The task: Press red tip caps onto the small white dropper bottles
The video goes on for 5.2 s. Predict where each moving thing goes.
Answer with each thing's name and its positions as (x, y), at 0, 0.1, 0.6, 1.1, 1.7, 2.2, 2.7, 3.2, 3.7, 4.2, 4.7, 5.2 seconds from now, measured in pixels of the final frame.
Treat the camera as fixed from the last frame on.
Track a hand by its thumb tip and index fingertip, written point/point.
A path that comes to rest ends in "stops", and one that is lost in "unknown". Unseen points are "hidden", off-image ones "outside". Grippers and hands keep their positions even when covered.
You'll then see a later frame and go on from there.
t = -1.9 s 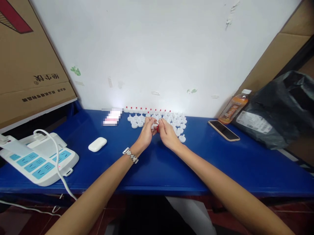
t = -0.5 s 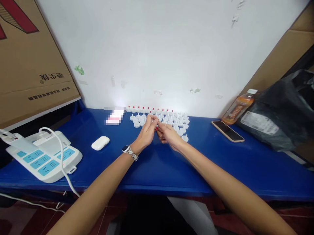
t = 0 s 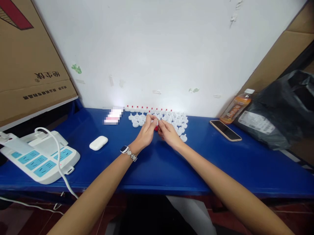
white dropper nozzle top: (156, 123) (157, 123) (157, 122) (149, 112) (146, 113) (145, 112) hidden hidden hidden hidden hidden hidden
white dropper nozzle top: hidden hidden hidden hidden hidden hidden (145, 119) (145, 118) (149, 119) (138, 121) (143, 125) (152, 128)
red tip cap: hidden hidden hidden (146, 133) (146, 133) (146, 133) (146, 133) (146, 133) (146, 133) (147, 133) (150, 129) (155, 126)
right hand: (158, 120)/(161, 129) (158, 120)/(161, 129) (158, 120)/(161, 128) (151, 109)/(152, 110) (147, 110)/(145, 111) (146, 109)/(145, 109) (145, 111)/(145, 112) (145, 109)/(144, 110) (151, 117)/(151, 119) (148, 133)/(146, 131) (151, 130)/(152, 131) (154, 123)/(155, 126)

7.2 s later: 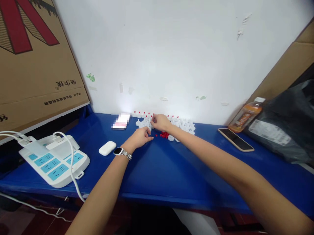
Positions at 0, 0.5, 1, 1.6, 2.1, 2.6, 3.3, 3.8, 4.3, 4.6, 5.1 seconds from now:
white dropper nozzle top: (152, 125) (155, 130) (150, 130) (156, 132) (160, 134) (161, 134) (162, 134) (163, 134) (158, 123) stops
white dropper nozzle top: hidden hidden hidden hidden hidden hidden hidden hidden (151, 129) (151, 129) (158, 130)
red tip cap: (156, 136) hidden hidden (163, 130) (164, 131) hidden hidden hidden (159, 118) stops
left hand: (154, 138)/(151, 136) (159, 133)/(158, 130) (154, 135)/(152, 133) (160, 135)/(157, 135) (164, 137)/(161, 137) (165, 137)/(162, 137) (164, 135)/(162, 135) (166, 135)/(163, 135) (150, 128)/(149, 125) (152, 126)/(151, 127) (160, 127)/(159, 131)
right hand: (152, 122)/(152, 122) (157, 126)/(157, 128) (157, 136)/(157, 135) (164, 130)/(164, 130) (163, 127)/(164, 129) (163, 129)/(164, 130) (164, 128)/(166, 131) (164, 127)/(167, 131) (160, 121)/(160, 121) (157, 122)/(157, 122) (162, 137)/(163, 138)

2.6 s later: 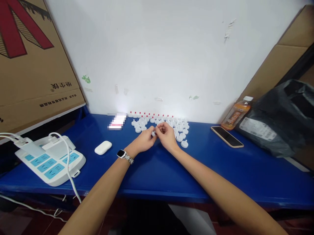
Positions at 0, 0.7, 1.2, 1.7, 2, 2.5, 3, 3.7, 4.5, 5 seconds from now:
white dropper nozzle top: (154, 133) (155, 133) (155, 132) (151, 123) (150, 124) (152, 124) (153, 124) hidden hidden hidden
white dropper nozzle top: hidden hidden hidden (145, 129) (145, 129) (151, 129) (153, 132) (149, 142) (152, 142) (153, 131)
left hand: (158, 136)/(155, 135) (158, 134)/(156, 134) (159, 134)/(157, 133) (144, 127)/(144, 124) (147, 125)/(146, 127) (153, 126)/(153, 130) (157, 130)/(157, 132) (156, 134)/(157, 128) (157, 140)/(151, 142) (153, 121)/(152, 126)
right hand: (156, 128)/(157, 129) (157, 127)/(159, 130) (157, 126)/(160, 130) (154, 120)/(154, 120) (151, 122)/(151, 121) (156, 136)/(157, 136) (159, 132)/(158, 131) (160, 128)/(161, 128) (161, 130)/(160, 129) (159, 128)/(160, 129)

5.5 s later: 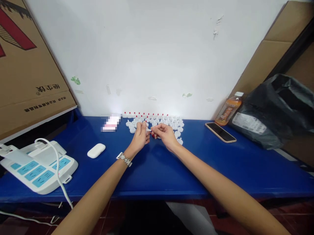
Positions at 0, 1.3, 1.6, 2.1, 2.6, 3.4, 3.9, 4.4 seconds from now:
white dropper nozzle top: hidden hidden (132, 129) (137, 132) (145, 135) (149, 130) (147, 131) (147, 132)
red tip cap: (152, 130) (152, 122) (146, 123) stops
left hand: (147, 122)/(147, 128) (139, 124)/(137, 125) (135, 129)/(132, 127) (139, 133)/(140, 130) (148, 137)/(148, 134) (151, 131)/(151, 135) (145, 126)/(147, 131) (144, 123)/(147, 131)
right hand: (151, 128)/(154, 131) (152, 123)/(153, 125) (147, 124)/(146, 125) (152, 128)/(151, 129) (154, 137)/(155, 137) (154, 127)/(154, 128) (151, 128)/(152, 130) (149, 130)/(152, 132)

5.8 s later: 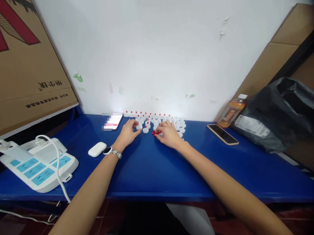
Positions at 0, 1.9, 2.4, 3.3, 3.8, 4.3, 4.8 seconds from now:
white dropper nozzle top: (139, 127) hidden (151, 130) (152, 126) (146, 127) (147, 127) hidden
white dropper nozzle top: hidden hidden hidden hidden hidden (137, 120) (142, 124)
red tip cap: hidden (152, 129) (153, 129) (153, 122) (147, 121) (147, 124) hidden
right hand: (156, 135)/(156, 135) (153, 128)/(154, 130) (154, 127)/(156, 130) (154, 123)/(153, 124) (147, 123)/(146, 124) (139, 118)/(141, 118) (146, 120)/(146, 121)

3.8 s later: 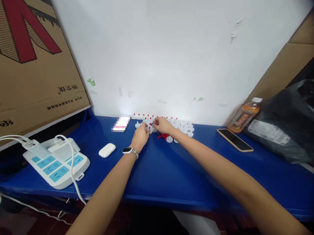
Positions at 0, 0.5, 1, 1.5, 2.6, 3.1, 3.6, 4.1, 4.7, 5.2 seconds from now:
white dropper nozzle top: hidden (144, 123) (150, 127) (152, 131) (159, 133) (160, 133) (157, 133) (156, 138) stops
red tip cap: hidden hidden hidden (159, 137) (163, 130) (163, 130) (160, 130) (155, 133) stops
left hand: (150, 130)/(149, 128) (143, 129)/(141, 129) (155, 131)/(155, 123) (156, 133)/(156, 133) (158, 127)/(160, 133) (161, 125)/(160, 132) (155, 125)/(156, 131) (148, 131)/(147, 129) (149, 131)/(148, 129) (146, 127)/(145, 124)
right hand: (155, 126)/(154, 126) (147, 120)/(148, 121) (155, 122)/(154, 124) (159, 138)/(159, 138) (163, 128)/(165, 132) (162, 128)/(166, 132) (160, 129)/(164, 134) (156, 132)/(156, 134) (164, 139)/(165, 141) (159, 135)/(160, 138)

